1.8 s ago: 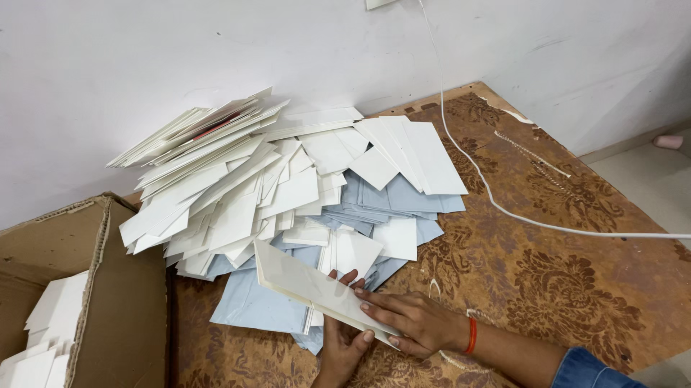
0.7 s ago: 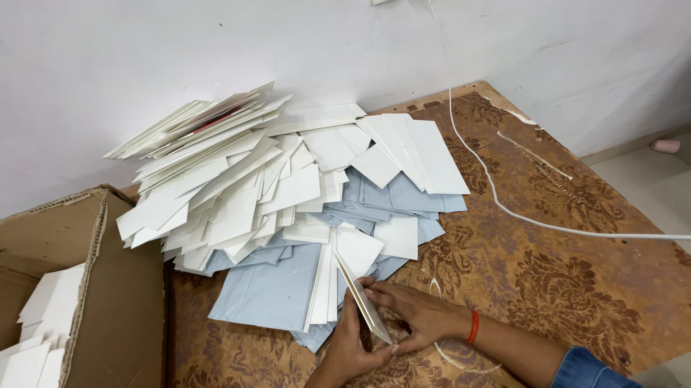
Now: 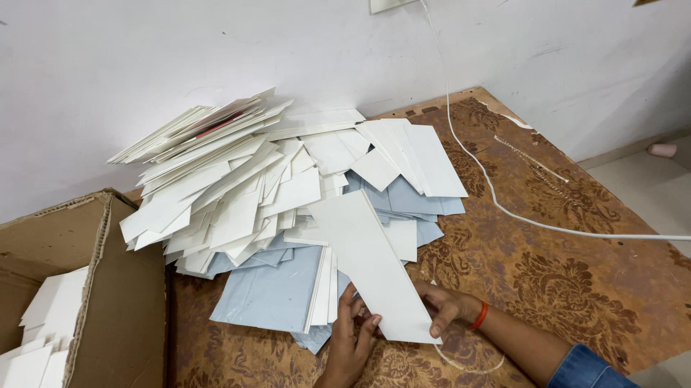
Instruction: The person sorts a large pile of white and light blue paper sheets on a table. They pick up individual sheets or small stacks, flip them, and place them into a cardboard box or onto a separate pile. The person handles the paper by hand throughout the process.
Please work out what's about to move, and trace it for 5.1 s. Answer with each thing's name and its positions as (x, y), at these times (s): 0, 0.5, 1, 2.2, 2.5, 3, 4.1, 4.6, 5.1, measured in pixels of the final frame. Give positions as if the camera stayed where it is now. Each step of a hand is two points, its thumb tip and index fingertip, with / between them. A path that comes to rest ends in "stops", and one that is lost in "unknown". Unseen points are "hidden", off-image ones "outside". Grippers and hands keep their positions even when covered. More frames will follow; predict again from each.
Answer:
stack of white paper strips: (374, 269) (226, 228) (14, 358) (9, 383) stops
thin stack of white paper strips: (435, 160) (435, 160) (429, 160) (291, 288) (304, 303) (366, 321) (342, 304) (322, 285) (307, 311)
white paper strips with handwriting: (398, 151) (398, 151) (398, 151) (398, 151) (398, 151) (417, 149) (432, 176) (357, 269) (306, 326)
left hand: (376, 317)/(357, 281) (251, 291)/(214, 271) (56, 352)/(26, 367) (330, 315)/(318, 268) (358, 339)/(341, 285) (398, 368)/(370, 288) (374, 370)/(348, 281) (342, 315)/(334, 285) (356, 343)/(343, 283)
right hand: (434, 334)/(389, 305) (422, 237)/(416, 231) (433, 202)/(439, 176) (348, 328)/(339, 321) (379, 300)/(364, 265) (418, 175)/(437, 162) (463, 196)/(449, 200) (401, 302)/(395, 313) outside/(368, 341)

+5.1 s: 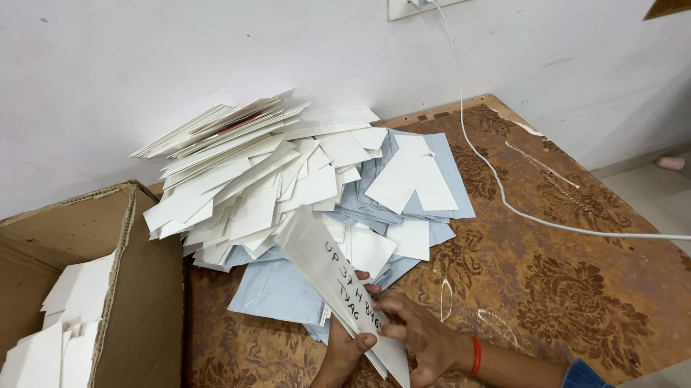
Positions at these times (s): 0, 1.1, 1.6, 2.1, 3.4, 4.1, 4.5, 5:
thin stack of white paper strips: (329, 296) (382, 302) (376, 298) (377, 300) (378, 298) (67, 322) (46, 371) (46, 371)
white paper strips with handwriting: (348, 293) (396, 300) (382, 297) (391, 300) (396, 283) (393, 277) (390, 276) (357, 288)
left hand: (373, 331)/(358, 276) (391, 364)/(372, 282) (401, 362)/(366, 283) (405, 358)/(368, 276) (372, 308)/(365, 285) (74, 355)/(74, 341) (229, 275)/(224, 257) (365, 303)/(368, 295)
right hand: (394, 387)/(384, 333) (392, 367)/(404, 285) (391, 365)/(387, 297) (399, 360)/(388, 297) (408, 353)/(394, 276) (402, 341)/(385, 269) (400, 342)/(387, 266) (411, 324)/(382, 312)

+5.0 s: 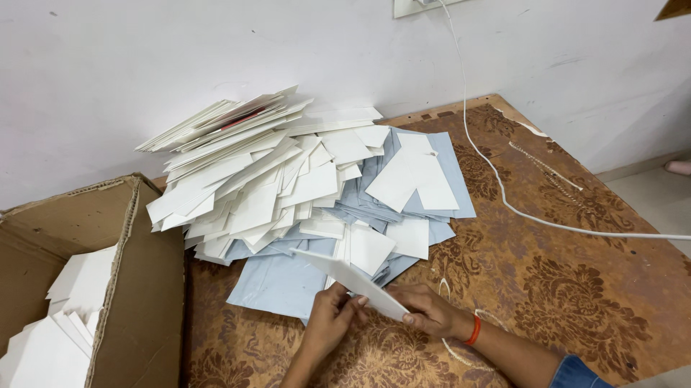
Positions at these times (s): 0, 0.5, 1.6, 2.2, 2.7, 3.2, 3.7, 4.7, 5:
white paper strips with handwriting: (354, 282) (78, 291) (67, 345) stops
thick stack of white paper strips: (337, 270) (337, 270) (371, 269) (447, 348) (438, 275) (424, 264) (431, 269) (411, 296) (420, 304)
light blue envelope: (281, 282) (281, 282) (311, 284) (381, 312) (399, 261) (372, 239) (349, 238) stops
left hand: (362, 298)/(366, 290) (116, 292)/(122, 292) (348, 307)/(363, 284) outside/(441, 373) (420, 363)/(426, 301) (405, 323)/(401, 277) (389, 308)/(368, 270) (426, 348)/(383, 266) (419, 355)/(387, 273)
right hand: (407, 319)/(380, 307) (386, 283)/(375, 256) (397, 285)/(367, 290) (440, 342)/(400, 319) (430, 258)/(402, 262) (434, 262)/(414, 264) (452, 265)/(431, 269) (424, 367)/(404, 263) (420, 362)/(411, 277)

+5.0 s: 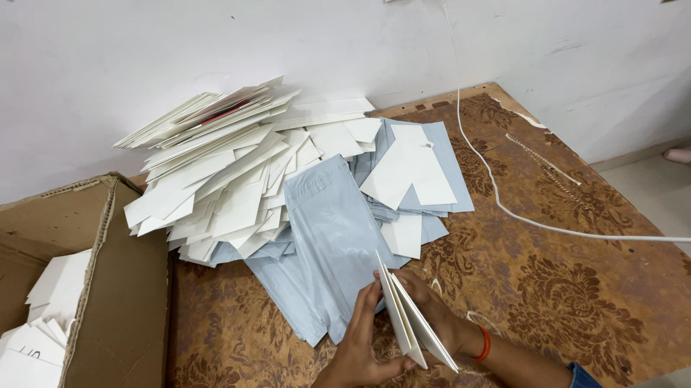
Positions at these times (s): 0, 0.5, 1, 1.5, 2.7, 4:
thick stack of white paper strips: (408, 313) (421, 301) (414, 296) (410, 269) (446, 287) outside
left hand: (409, 361)/(375, 277) (411, 354)/(377, 279) (411, 349)/(362, 273) (348, 293)/(332, 259) (405, 346)/(374, 275) (51, 341)/(47, 315)
right hand: (409, 371)/(400, 283) (416, 360)/(408, 282) (401, 342)/(388, 268) (420, 311)/(406, 262) (424, 358)/(400, 273) (373, 289)/(373, 243)

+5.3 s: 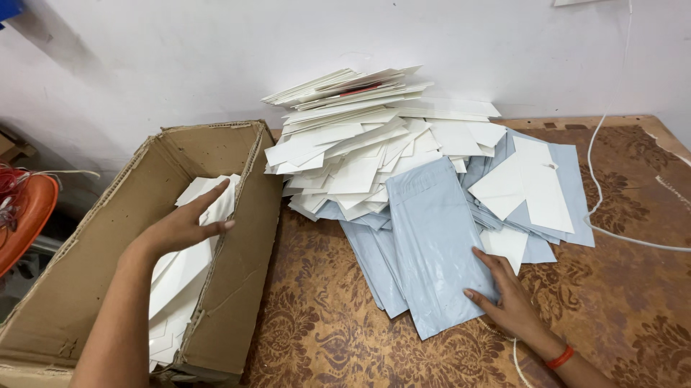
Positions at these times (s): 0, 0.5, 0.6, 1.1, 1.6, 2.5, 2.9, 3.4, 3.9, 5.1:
thick stack of white paper strips: (184, 253) (189, 244) (171, 271) (169, 304) (168, 277) hidden hidden hidden hidden hidden
light blue envelope: (438, 244) (438, 244) (438, 244) (438, 244) (447, 245) (230, 212) (244, 255) stops
small bunch of white paper strips: (525, 183) (525, 183) (525, 183) (525, 183) (525, 183) (525, 183) (526, 179) (527, 185) (524, 191) (409, 272)
left hand: (229, 223)/(225, 179) (224, 211)/(211, 212) (206, 233)/(198, 225) (204, 288)/(219, 262) (397, 275)/(377, 226) (210, 237)/(195, 224) (341, 242)/(353, 236) (470, 311)/(474, 299) (475, 330)/(478, 314) (457, 328)/(426, 255)
right hand: (464, 292)/(473, 248) (468, 291)/(475, 246) (467, 290)/(476, 246) (468, 287)/(483, 243) (484, 280)/(483, 257) (517, 235)/(526, 214) (493, 181)/(533, 168) (512, 212)/(521, 188) (516, 237)/(530, 204) (462, 307)/(445, 275)

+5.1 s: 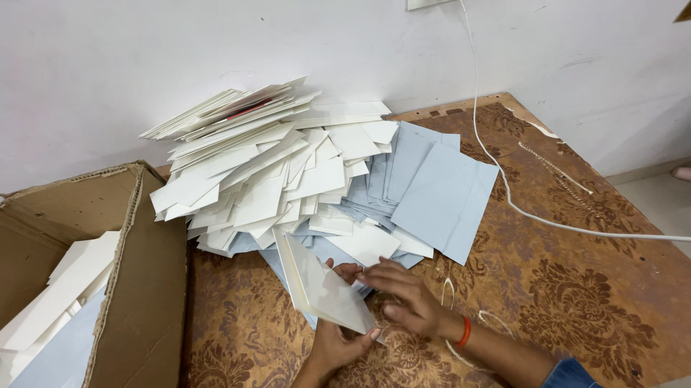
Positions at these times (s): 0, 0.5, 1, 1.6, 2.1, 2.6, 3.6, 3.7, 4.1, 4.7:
small bunch of white paper strips: (324, 286) (273, 269) (263, 258) (242, 260) (325, 267) (348, 290) (332, 296) (344, 311) (368, 310) (390, 304)
white paper card: (366, 242) (360, 244) (354, 244) (359, 265) (335, 266) (353, 288) (338, 294) (350, 308) (372, 308) (394, 302)
white paper card: (415, 244) (415, 244) (415, 244) (415, 244) (415, 244) (415, 244) (405, 262) (410, 290) (405, 312) (397, 301)
left hand: (379, 328)/(338, 263) (335, 301)/(281, 248) (318, 291)/(274, 245) (278, 282)/(262, 243) (363, 318)/(335, 256) (384, 342)/(353, 265) (383, 335)/(343, 271) (394, 340)/(354, 274) (409, 353)/(363, 275) (413, 365)/(381, 279)
right hand: (380, 306)/(359, 279) (366, 271)/(371, 236) (352, 278)/(369, 235) (402, 303)/(397, 267) (363, 345)/(357, 274) (383, 338)/(366, 293) (421, 302)/(419, 295) (432, 340)/(442, 335) (437, 328)/(441, 319) (408, 370)/(400, 294)

